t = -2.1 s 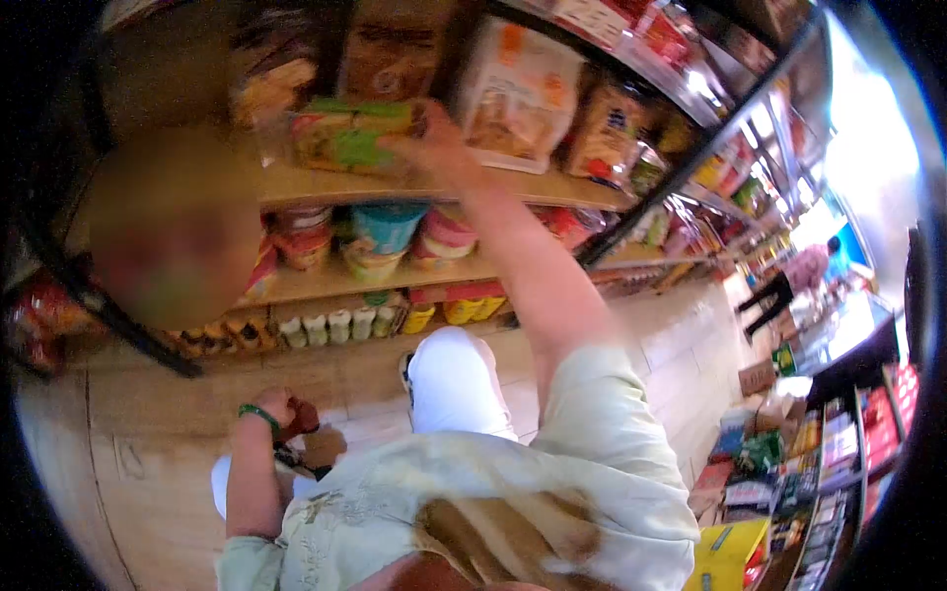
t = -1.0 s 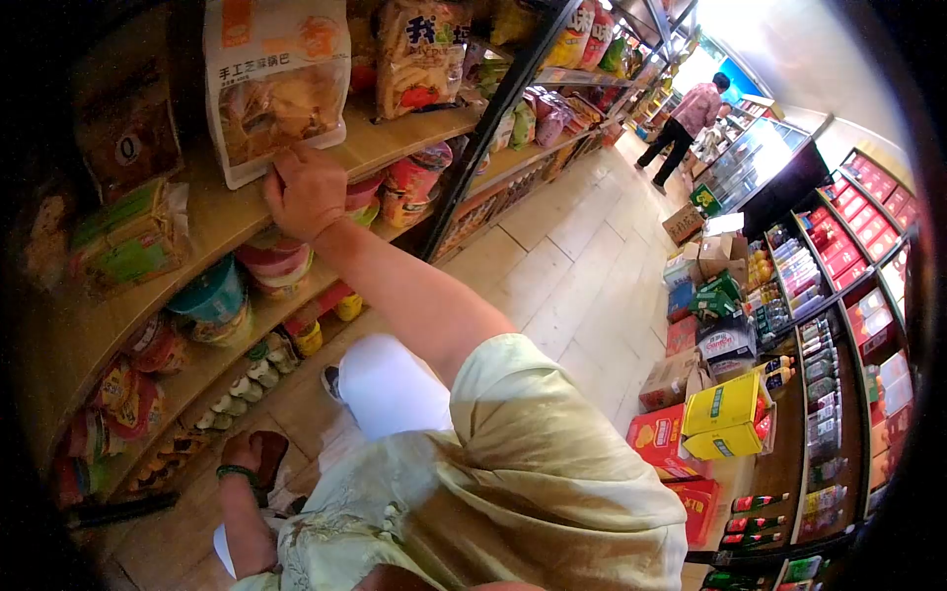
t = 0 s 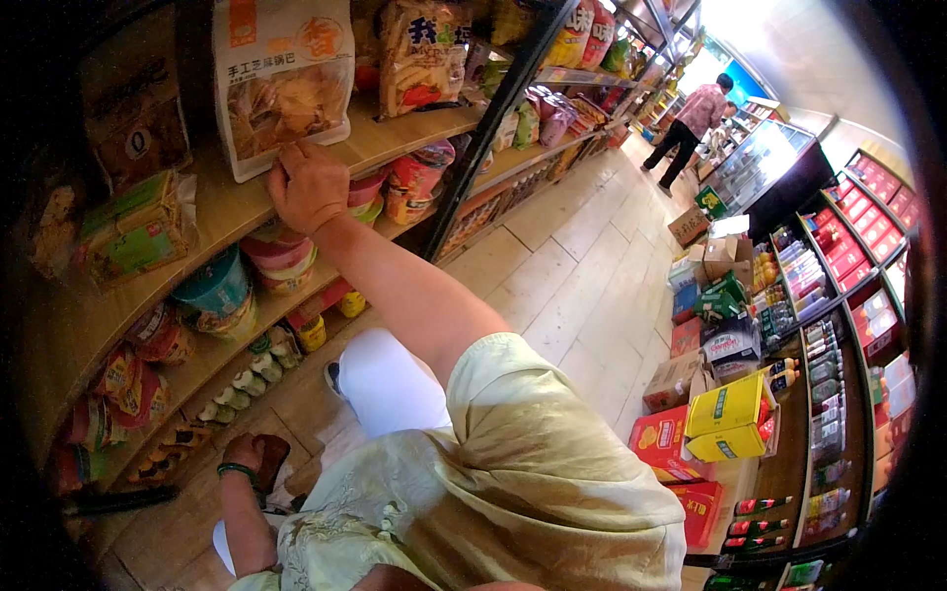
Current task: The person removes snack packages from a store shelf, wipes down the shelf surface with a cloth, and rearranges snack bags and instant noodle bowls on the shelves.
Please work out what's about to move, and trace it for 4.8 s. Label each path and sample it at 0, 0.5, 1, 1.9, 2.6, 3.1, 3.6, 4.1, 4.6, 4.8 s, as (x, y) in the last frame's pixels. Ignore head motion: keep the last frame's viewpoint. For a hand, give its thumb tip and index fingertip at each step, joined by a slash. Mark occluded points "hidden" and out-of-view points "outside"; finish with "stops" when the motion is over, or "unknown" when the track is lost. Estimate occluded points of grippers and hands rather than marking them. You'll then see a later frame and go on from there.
reddish-brown cleaning cloth: (271, 455) (271, 456) (273, 457) (273, 461) (280, 460) (232, 465) hidden hidden hidden hidden
left hand: (257, 441)/(252, 442) (259, 444)/(251, 442) (260, 444)/(251, 440) (263, 449)/(254, 445) (268, 450)/(262, 450) (210, 458)/(206, 439) unknown
right hand: (280, 168)/(289, 157) (280, 166)/(287, 153) (281, 166)/(287, 156) (283, 167)/(287, 152) (279, 171)/(285, 158) (281, 195)/(285, 183) (288, 161)/(291, 139) (299, 161)/(305, 141) (324, 166)/(326, 149) (313, 172)/(314, 153)

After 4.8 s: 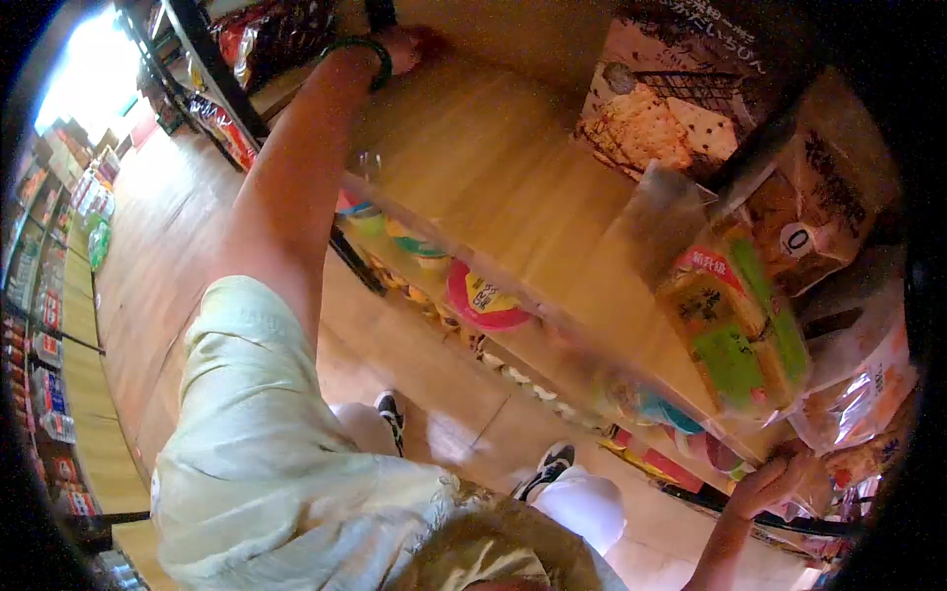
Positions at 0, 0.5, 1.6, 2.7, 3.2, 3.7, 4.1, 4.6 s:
reddish-brown cleaning cloth: (422, 43) (474, 156) (450, 437) (433, 413) (447, 423) (441, 435) stops
clear snack pack with green label: (735, 325) (735, 325) (735, 325) (363, 84) (364, 84) (351, 90) stops
left hand: (422, 62)/(423, 57) (456, 182)/(479, 157) (432, 410)/(451, 385) (415, 402)/(419, 397) (431, 419)/(435, 410) (430, 424)/(435, 415) (430, 425)/(432, 417) (426, 432)/(431, 426)
right hand: (783, 458)/(797, 440) (784, 443)/(793, 428) (764, 454)/(812, 411) (396, 89)/(466, 56) (426, 113)/(484, 72) (686, 194)/(707, 187) (673, 142)/(733, 146) (662, 112)/(691, 104)

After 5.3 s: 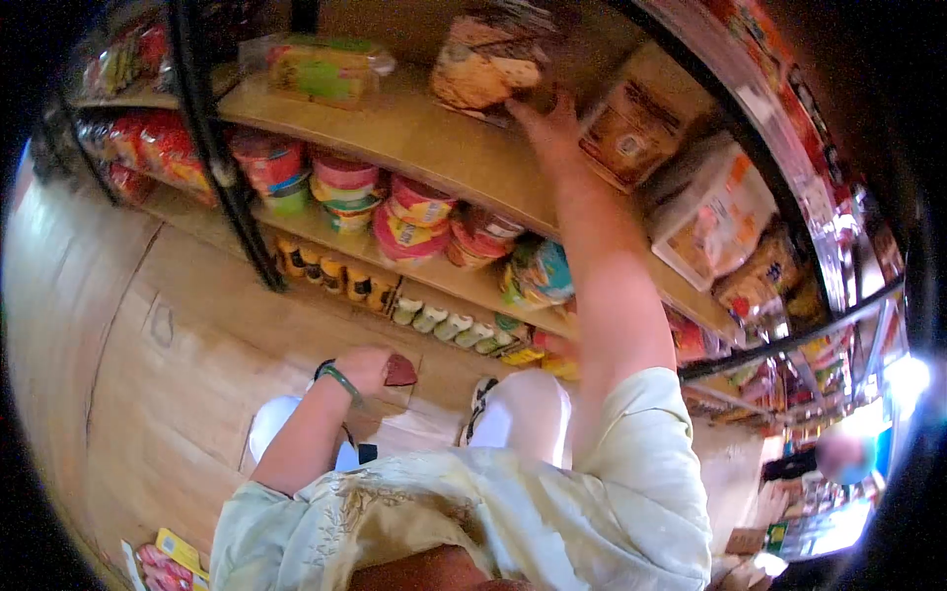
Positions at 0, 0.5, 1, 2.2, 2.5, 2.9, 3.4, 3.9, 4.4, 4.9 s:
reddish-brown cleaning cloth: (398, 371) (401, 379) (405, 379) (438, 403) (452, 421) (495, 420) (486, 402) (435, 408) (386, 417) (419, 417)
brown snack bag with a 0 mark: (639, 126) (634, 119) (626, 121) hidden hidden hidden hidden hidden (611, 159) (611, 159)
left hand: (383, 372)/(383, 370) (387, 372)/(384, 368) (390, 375)/(390, 366) (435, 376)/(438, 377) (437, 412)/(438, 398) (490, 401)/(486, 385) (456, 377)/(453, 364) (427, 403)/(447, 389) (435, 424)/(428, 397) (442, 411)/(441, 416)
right hand: (513, 93)/(547, 75) (639, 153)/(656, 161) (633, 136)/(640, 144) (499, 428)/(494, 417) (480, 438)/(484, 413) (481, 433)/(485, 407) (534, 416)/(525, 400) (438, 447)/(433, 411) (455, 424)/(441, 422) (455, 426)/(446, 425)

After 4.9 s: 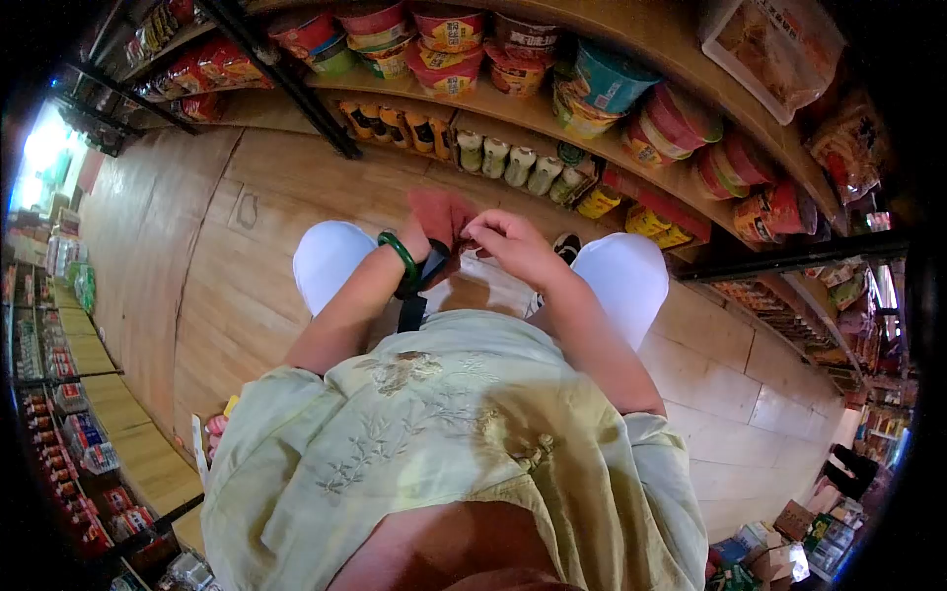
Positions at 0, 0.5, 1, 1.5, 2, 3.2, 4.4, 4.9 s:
reddish-brown cleaning cloth: (440, 225) (432, 225) (423, 216) (499, 214) (492, 203) (510, 175) (600, 298) (575, 304)
left hand: (471, 225)/(471, 232) (458, 237)/(452, 231) (449, 222)/(443, 220) (476, 221)/(492, 193) (447, 214)/(447, 205) (501, 136)/(526, 145) (611, 273)/(609, 276) (591, 282)/(580, 286)
right hand: (472, 231)/(466, 234) (470, 236)/(472, 252) (466, 247)/(463, 251) (465, 231)/(459, 225) (479, 223)/(480, 242) (508, 225)/(507, 217) (719, 227)/(713, 224) (733, 241)/(726, 237)

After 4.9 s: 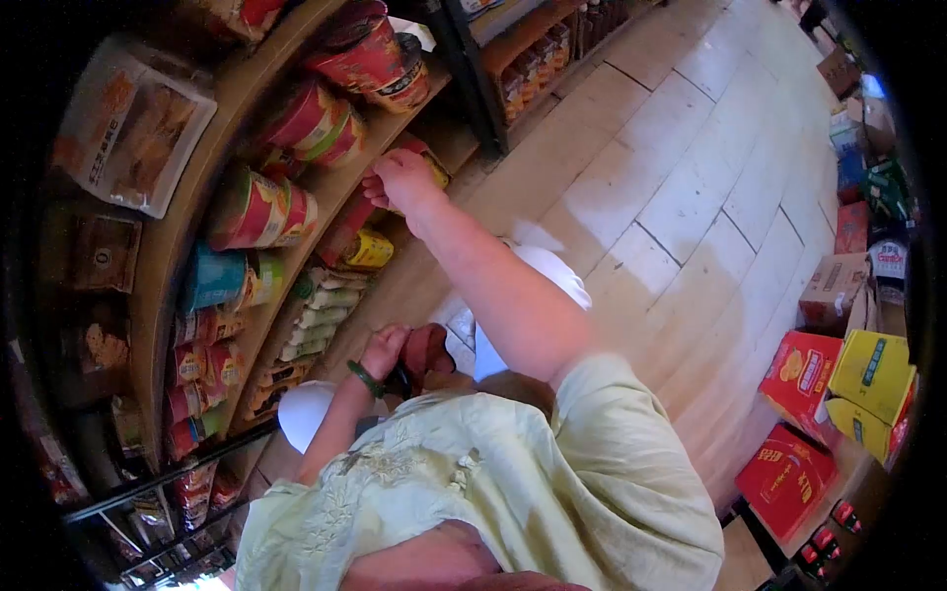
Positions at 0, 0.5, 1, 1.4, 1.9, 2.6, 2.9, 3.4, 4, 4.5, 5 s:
reddish-brown cleaning cloth: (423, 352) (414, 373) (431, 352) (431, 340) (421, 340) (417, 359) (416, 362) stops
left hand: (404, 331)/(412, 337) (394, 357)/(398, 360) (413, 335)/(415, 342) (418, 322)/(420, 330) (407, 325)/(411, 329) (401, 341)/(403, 345) (401, 345)/(403, 349) (395, 349)/(396, 351) stops
right hand: (374, 162)/(368, 172) (353, 191)/(349, 194) (348, 184)/(344, 185) (330, 214)/(329, 215) (333, 197)/(334, 201) (417, 100)/(419, 103) (422, 72)/(424, 74) (407, 71)/(409, 76) (421, 72)/(428, 78) (417, 73)/(438, 69) (365, 94)/(425, 47)

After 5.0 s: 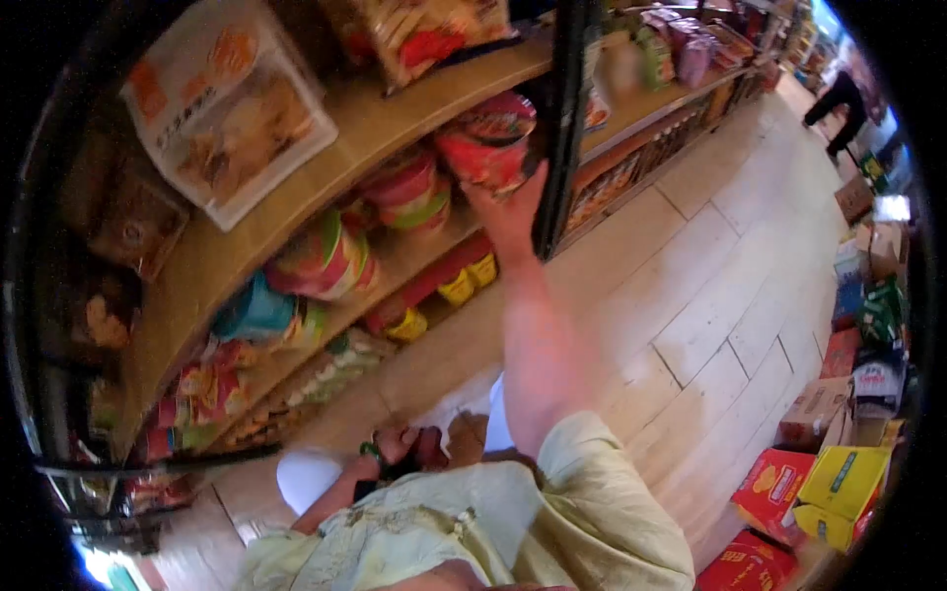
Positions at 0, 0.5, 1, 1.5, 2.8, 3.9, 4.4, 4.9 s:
reddish-brown cleaning cloth: (426, 446) (434, 443) (440, 383) (498, 260) (547, 347) (534, 355) (447, 382) (425, 412)
stack of red instant noodle bowls: (488, 145) (501, 142) (492, 145) (481, 140) (577, 288) (590, 310) (590, 294) hidden
left hand: (416, 430)/(414, 430) (427, 427)/(421, 426) (430, 353)/(427, 337) (476, 236)/(458, 185) (558, 326)/(562, 311) (547, 331)/(541, 335) (439, 360)/(445, 370) (426, 399)/(426, 399)
right hand: (474, 183)/(541, 155) (487, 188)/(548, 160) (496, 209)/(541, 154) (526, 134)/(507, 136) (614, 290)/(594, 283) (630, 320)/(614, 317) (611, 314)/(608, 309) (473, 129)/(473, 129)

